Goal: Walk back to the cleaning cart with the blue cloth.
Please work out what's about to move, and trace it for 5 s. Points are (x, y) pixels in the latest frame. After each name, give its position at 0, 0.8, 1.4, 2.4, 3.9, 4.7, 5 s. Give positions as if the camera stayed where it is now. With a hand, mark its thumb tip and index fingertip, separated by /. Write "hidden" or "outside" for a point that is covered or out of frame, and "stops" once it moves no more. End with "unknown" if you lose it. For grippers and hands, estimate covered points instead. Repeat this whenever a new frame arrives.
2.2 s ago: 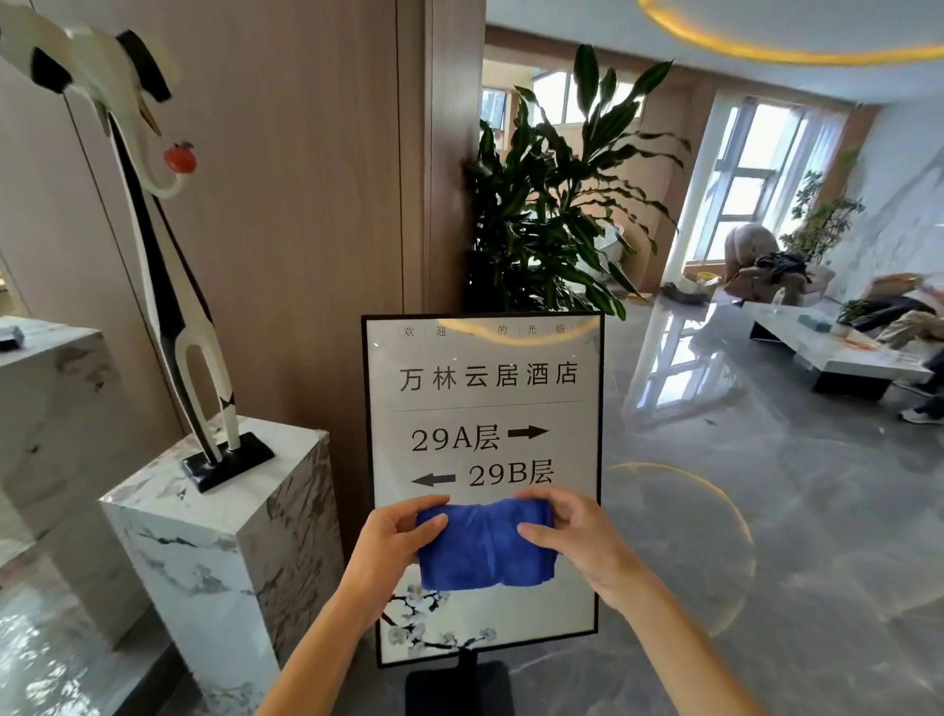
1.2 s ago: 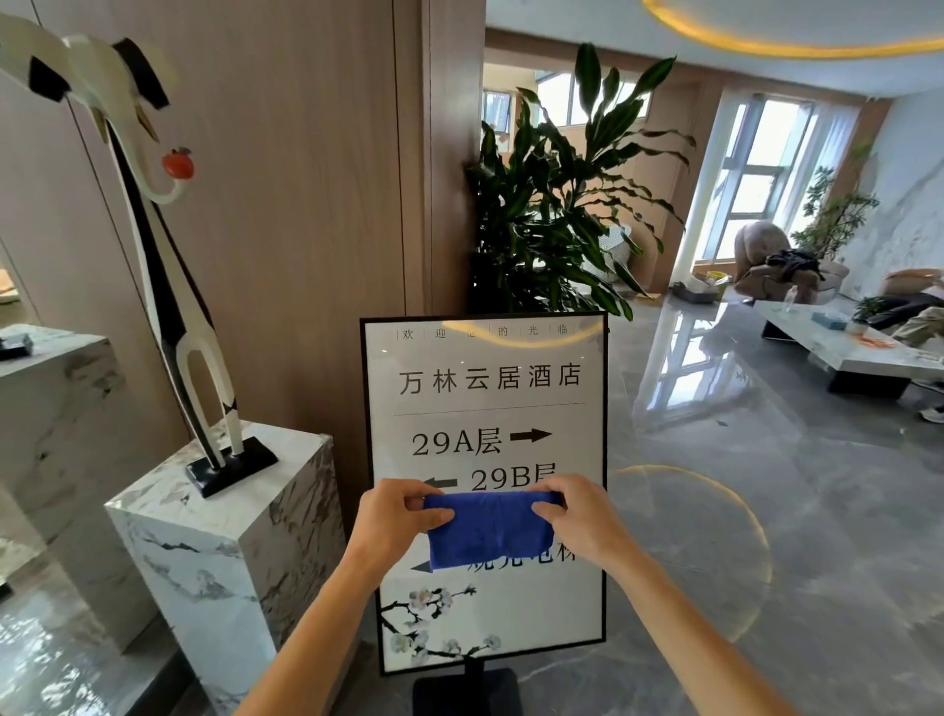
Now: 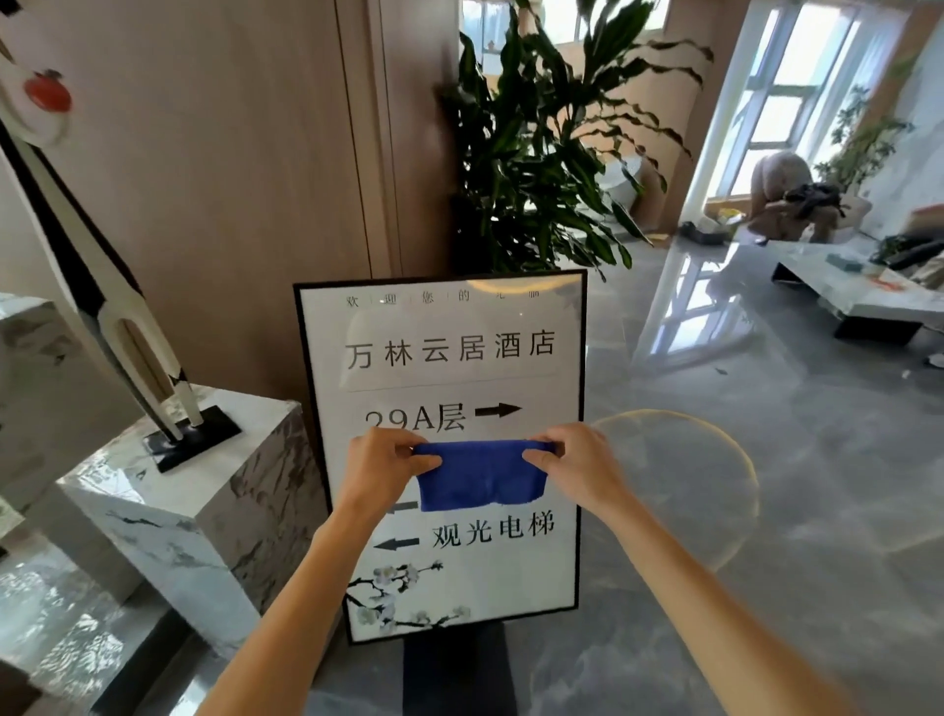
blue cloth: (482, 474) (495, 586) outside hidden hidden hidden hidden
left hand: (431, 459)/(424, 449) (455, 552)/(459, 536) outside/(621, 706) unknown
right hand: (526, 450)/(527, 459) (550, 597)/(547, 592) outside unknown

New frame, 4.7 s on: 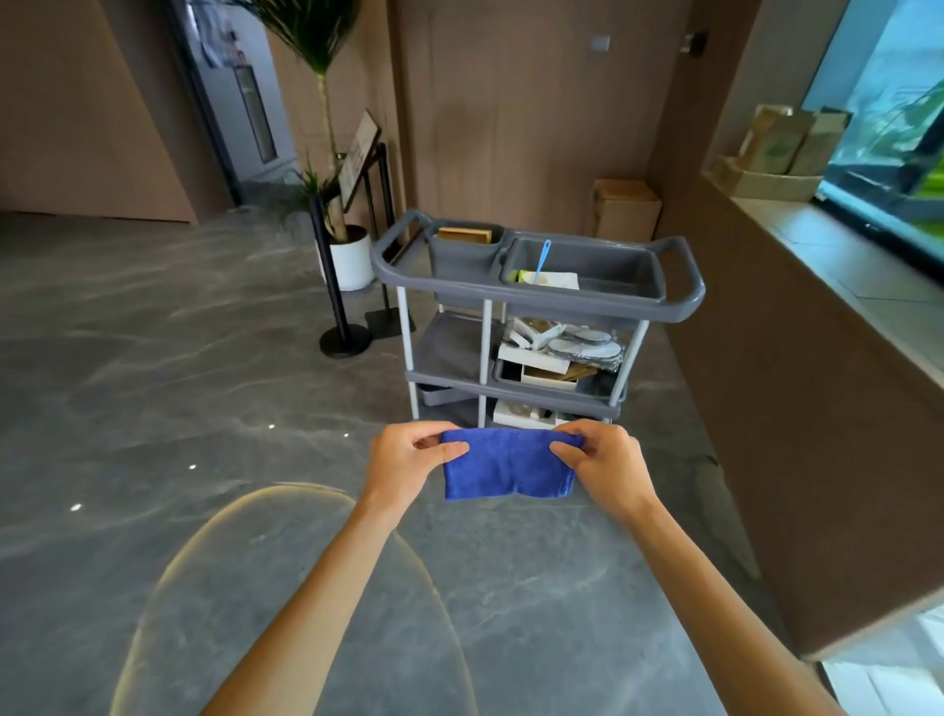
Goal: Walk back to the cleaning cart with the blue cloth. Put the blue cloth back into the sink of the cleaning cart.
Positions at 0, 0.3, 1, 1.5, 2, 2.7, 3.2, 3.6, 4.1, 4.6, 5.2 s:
blue cloth: (509, 462) (509, 400) (592, 310) (630, 280) (627, 249) (627, 245) (620, 250) (613, 271) (605, 297) stops
left hand: (463, 448)/(466, 433) (472, 384)/(474, 366) (565, 299)/(570, 282) (604, 269)/(610, 256) (604, 242)/(610, 230) (606, 239)/(607, 233) (601, 246)/(603, 240) (597, 273)/(600, 261) (590, 298)/(587, 289) (589, 300)/(585, 286) (597, 299)/(593, 293)
right hand: (558, 444)/(549, 440) (556, 391)/(546, 385) (626, 309)/(621, 305) (660, 279)/(655, 276) (651, 249)/(647, 245) (647, 240)/(645, 238) (636, 250)/(636, 240) (626, 276)/(626, 261) (621, 298)/(620, 290) (620, 296)/(622, 298) (609, 293)/(613, 292)

